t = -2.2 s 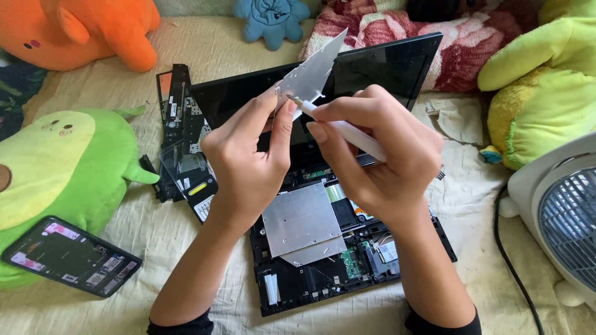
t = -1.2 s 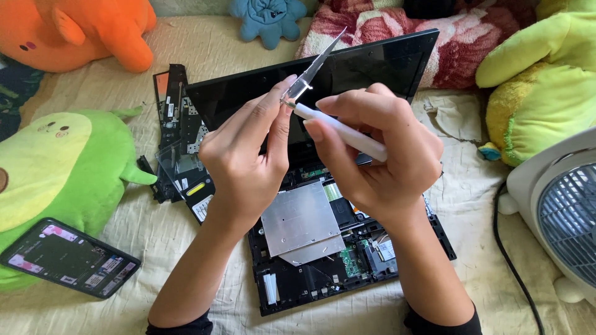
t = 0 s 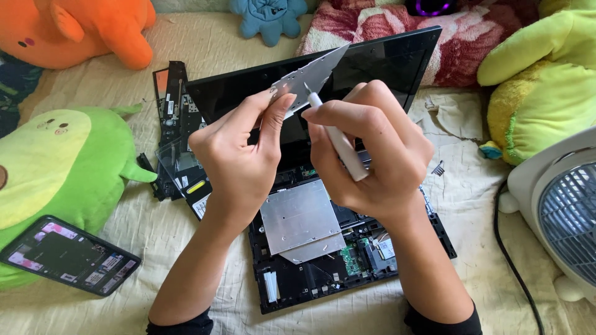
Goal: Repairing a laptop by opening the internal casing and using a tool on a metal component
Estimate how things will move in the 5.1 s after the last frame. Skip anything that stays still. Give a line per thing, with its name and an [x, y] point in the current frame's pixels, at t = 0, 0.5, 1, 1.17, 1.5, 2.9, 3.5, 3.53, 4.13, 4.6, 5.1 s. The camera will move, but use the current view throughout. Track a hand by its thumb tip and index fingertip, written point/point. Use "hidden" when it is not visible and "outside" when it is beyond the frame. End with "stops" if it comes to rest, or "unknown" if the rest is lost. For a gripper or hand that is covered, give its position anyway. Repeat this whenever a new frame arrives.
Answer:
silver metal plate with holes: [309, 78] [312, 80] [317, 81] [316, 80] [311, 79] [304, 77] [305, 75] [305, 75] [309, 90] [316, 97] [315, 93]
white pen-shaped screwdriver: [336, 136] [323, 136] [325, 132] [322, 131] [320, 131] [320, 119] [318, 117] [319, 119] [425, 113] [435, 126] [414, 116]
left hand: [288, 97]/[283, 89] [287, 101]/[287, 97] [287, 103]/[291, 99] [286, 101]/[289, 96] [287, 100]/[291, 98] [282, 99]/[285, 92] [282, 99]/[284, 97] [281, 100]/[285, 95] [293, 100]/[300, 100] [314, 135]/[323, 138] [316, 127]/[311, 139]
right hand: [320, 113]/[313, 114] [307, 118]/[298, 114] [304, 117]/[302, 110] [301, 119]/[297, 110] [300, 118]/[301, 114] [307, 114]/[301, 103] [310, 115]/[306, 81] [310, 117]/[305, 86] [432, 108]/[410, 101] [439, 103]/[416, 122] [399, 92]/[392, 112]

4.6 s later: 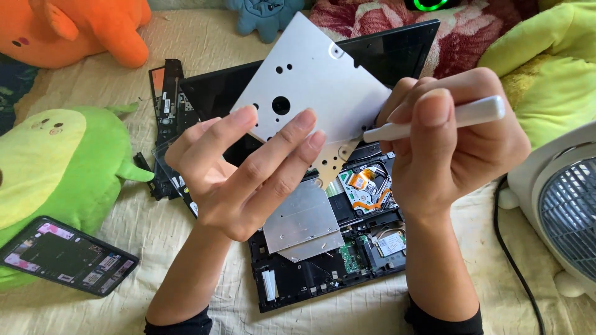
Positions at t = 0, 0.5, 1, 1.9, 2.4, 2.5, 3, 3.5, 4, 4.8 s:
silver metal plate with holes: [310, 93] [309, 89] [303, 81] [298, 108] [297, 94] [301, 88] [305, 77] [294, 73] [321, 86] [319, 84]
white pen-shaped screwdriver: [433, 121] [411, 111] [384, 77] [360, 93] [376, 80] [386, 76] [394, 67] [403, 73] [374, 79] [370, 71]
left hand: [309, 132]/[318, 135] [311, 123]/[306, 136] [283, 97]/[309, 111] [272, 97]/[278, 86] [278, 97]/[277, 80] [280, 98]/[278, 75] [277, 101]/[283, 75] [270, 92]/[275, 68] [298, 108]/[300, 93] [282, 99]/[300, 74]
right hand: [437, 97]/[414, 117] [395, 87]/[388, 108] [370, 62]/[351, 79] [329, 99]/[320, 90] [340, 73]/[337, 52] [348, 66]/[347, 63] [397, 37]/[379, 57] [401, 54]/[396, 47] [374, 60]/[365, 60] [362, 61]/[376, 47]

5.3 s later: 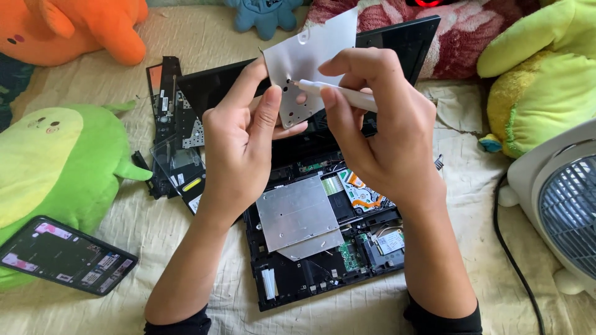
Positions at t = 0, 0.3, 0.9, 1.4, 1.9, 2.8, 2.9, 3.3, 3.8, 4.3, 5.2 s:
silver metal plate with holes: [310, 67] [323, 68] [281, 46] [308, 53] [304, 50] [322, 62] [313, 54] [312, 51] [290, 46] [274, 40] [258, 33]
white pen-shaped screwdriver: [340, 95] [347, 96] [329, 89] [319, 97] [320, 99] [338, 101] [330, 99] [318, 92] [306, 84] [302, 77] [314, 82]
left hand: [276, 90]/[291, 64] [311, 112]/[303, 53] [270, 89]/[259, 48] [291, 98]/[276, 40] [286, 96]/[276, 41] [294, 100]/[302, 73] [285, 95]/[295, 66] [289, 103]/[296, 61] [268, 92]/[267, 62] [253, 86]/[253, 54] [236, 74]/[232, 40]
right hand: [332, 87]/[332, 71] [339, 79]/[339, 73] [328, 86]/[321, 73] [316, 93]/[303, 77] [312, 93]/[311, 62] [321, 82]/[330, 77] [314, 83]/[319, 76] [311, 95]/[313, 63] [305, 87]/[316, 80] [313, 79]/[313, 75] [322, 83]/[330, 78]

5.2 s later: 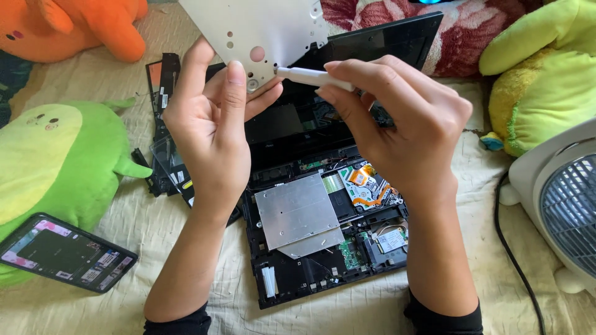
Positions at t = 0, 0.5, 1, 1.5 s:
left hand: [236, 69]/[232, 35] [241, 68]/[239, 38] [250, 76]/[247, 48] [253, 76]/[242, 48]
right hand: [323, 79]/[331, 74] [326, 76]/[326, 74] [304, 91]/[350, 110] [310, 86]/[333, 79]

